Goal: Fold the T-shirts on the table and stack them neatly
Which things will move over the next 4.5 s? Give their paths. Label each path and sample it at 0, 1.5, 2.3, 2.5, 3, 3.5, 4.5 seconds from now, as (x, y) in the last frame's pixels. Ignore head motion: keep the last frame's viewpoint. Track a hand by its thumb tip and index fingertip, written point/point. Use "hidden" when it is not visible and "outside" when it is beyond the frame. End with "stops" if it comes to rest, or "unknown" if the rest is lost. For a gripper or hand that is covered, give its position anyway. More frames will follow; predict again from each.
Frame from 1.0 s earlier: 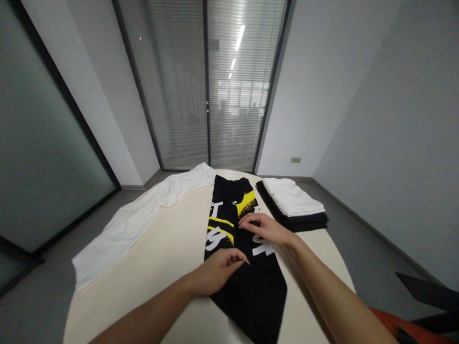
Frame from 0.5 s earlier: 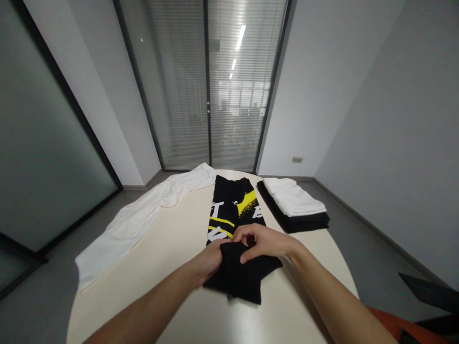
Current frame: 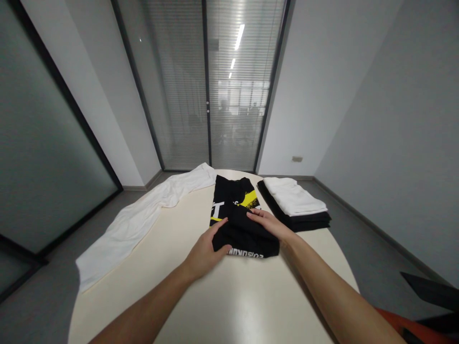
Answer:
black T-shirt with yellow and white print: (239, 222) (239, 221) (237, 218) (234, 216) (236, 217) (231, 251) (231, 258)
left hand: (228, 245)/(228, 220) (223, 223)/(228, 220) (217, 208)/(213, 194) (218, 210)/(214, 195) (217, 209)/(215, 198) (210, 246)/(213, 233) (208, 251)/(206, 242)
right hand: (245, 214)/(243, 217) (253, 212)/(255, 200) (251, 211)/(250, 201) (237, 253)/(233, 238) (232, 255)/(229, 258) (220, 326)/(221, 329) (247, 249)/(247, 243)

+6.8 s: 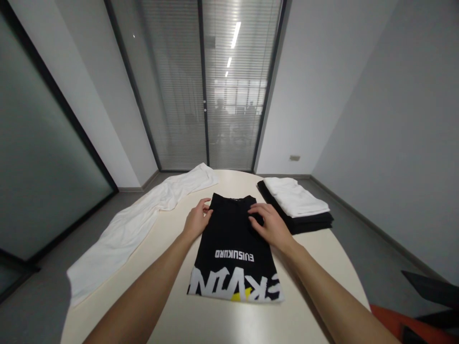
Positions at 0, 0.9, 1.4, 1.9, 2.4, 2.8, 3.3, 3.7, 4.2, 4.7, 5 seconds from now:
black T-shirt with yellow and white print: (235, 250) (232, 267) (234, 274) (235, 275) (235, 275) (235, 274) (235, 273) (236, 273) (239, 274) stops
left hand: (211, 211)/(211, 202) (217, 212)/(217, 213) (212, 212)/(215, 205) (215, 211)/(217, 204) (222, 217)/(224, 216) (222, 218)/(225, 217) (221, 217)/(225, 216) (230, 220)/(234, 216) (250, 214)/(250, 213) stops
right hand: (251, 221)/(249, 216) (230, 341)/(232, 341) (257, 214)/(255, 211) (256, 213)/(256, 214) (257, 212)/(255, 212) (258, 213)/(254, 210) (258, 217)/(257, 205) (256, 214)/(258, 205) (255, 215)/(257, 205) (257, 214)/(259, 203) (260, 209)/(261, 203)

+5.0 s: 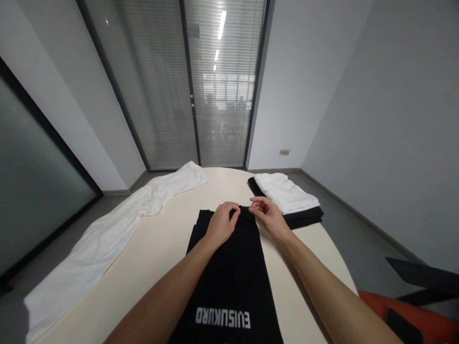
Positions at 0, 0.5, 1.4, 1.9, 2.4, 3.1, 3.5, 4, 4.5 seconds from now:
black T-shirt with yellow and white print: (229, 280) (230, 280) (230, 281) (226, 280) (224, 282) (225, 278) (226, 278) (226, 276) (225, 263)
left hand: (239, 213)/(240, 213) (237, 217)/(240, 218) (241, 223)/(239, 219) (230, 215)/(228, 217) (199, 235)/(196, 229) (203, 215)/(204, 212) (202, 211)/(202, 210) (202, 214)/(203, 209) (200, 206)/(201, 207)
right hand: (249, 209)/(251, 201) (251, 207)/(253, 202) (251, 207)/(249, 206) (247, 212)/(246, 213) (247, 236)/(252, 234) (249, 214)/(247, 210) (250, 211)/(248, 207) (249, 215)/(246, 208) (203, 306)/(187, 276)

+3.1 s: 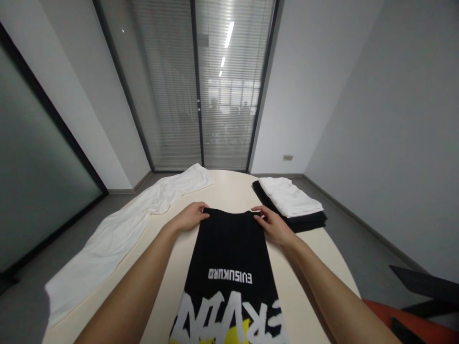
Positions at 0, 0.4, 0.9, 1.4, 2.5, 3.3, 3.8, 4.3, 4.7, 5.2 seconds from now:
black T-shirt with yellow and white print: (230, 277) (230, 277) (230, 276) (231, 262) (230, 266) (230, 267) (230, 268) (230, 283) stops
left hand: (210, 215)/(210, 212) (209, 211)/(209, 211) (208, 215)/(209, 210) (207, 207)/(208, 207) (206, 211)/(209, 209) (214, 210)/(211, 208) (212, 209)/(210, 209) (204, 244)/(203, 243) (199, 263)/(201, 268) (199, 240)/(200, 241)
right hand: (255, 216)/(252, 212) (255, 213)/(253, 209) (254, 217)/(251, 211) (212, 299)/(196, 271) (250, 215)/(253, 210) (247, 212)/(247, 199) (257, 215)/(252, 199) (256, 248)/(255, 240) (261, 300)/(254, 283) (253, 252)/(259, 250)

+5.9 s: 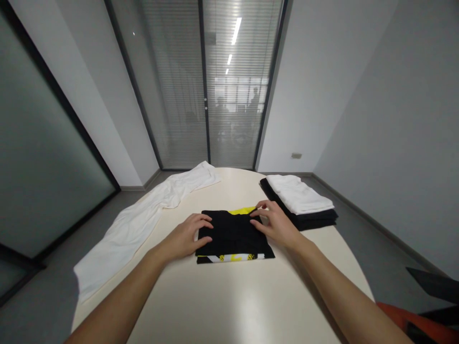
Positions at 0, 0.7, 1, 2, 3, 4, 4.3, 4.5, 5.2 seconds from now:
black T-shirt with yellow and white print: (233, 235) (232, 236) (233, 235) (233, 236) (230, 236) (230, 240) (242, 244) (242, 244) (249, 239)
left hand: (210, 237)/(213, 228) (204, 255)/(214, 243) (204, 246)/(212, 243) (203, 253)/(208, 249) (218, 233)/(219, 226) (207, 225)/(209, 218) (220, 248)/(212, 254) (221, 252)/(217, 252) (237, 258)/(244, 241)
right hand: (253, 220)/(251, 215) (260, 252)/(252, 240) (259, 238)/(253, 235) (266, 249)/(262, 246) (239, 241)/(235, 220) (268, 237)/(256, 234) (267, 214)/(271, 219) (254, 220)/(266, 231) (256, 220)/(263, 224)

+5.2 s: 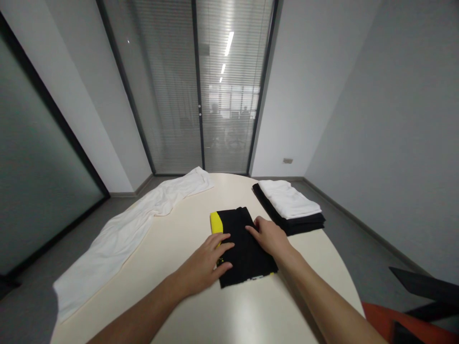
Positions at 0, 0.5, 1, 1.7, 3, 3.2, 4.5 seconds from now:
black T-shirt with yellow and white print: (241, 245) (243, 242) (264, 204) (288, 196) stops
white T-shirt: (132, 227) (132, 227) (132, 227) (132, 227) (162, 245) (168, 245) (159, 238)
left hand: (229, 265)/(236, 247) (228, 266)/(236, 246) (213, 245)/(215, 232) (211, 246)/(215, 232) (217, 249)/(224, 244) (211, 242)/(212, 219) (194, 233)/(200, 224)
right hand: (248, 226)/(256, 229) (250, 222)/(256, 223) (261, 183)/(267, 182) (294, 183)/(301, 182) (230, 237)/(221, 227) (228, 239)/(222, 239) (233, 232)/(230, 213)

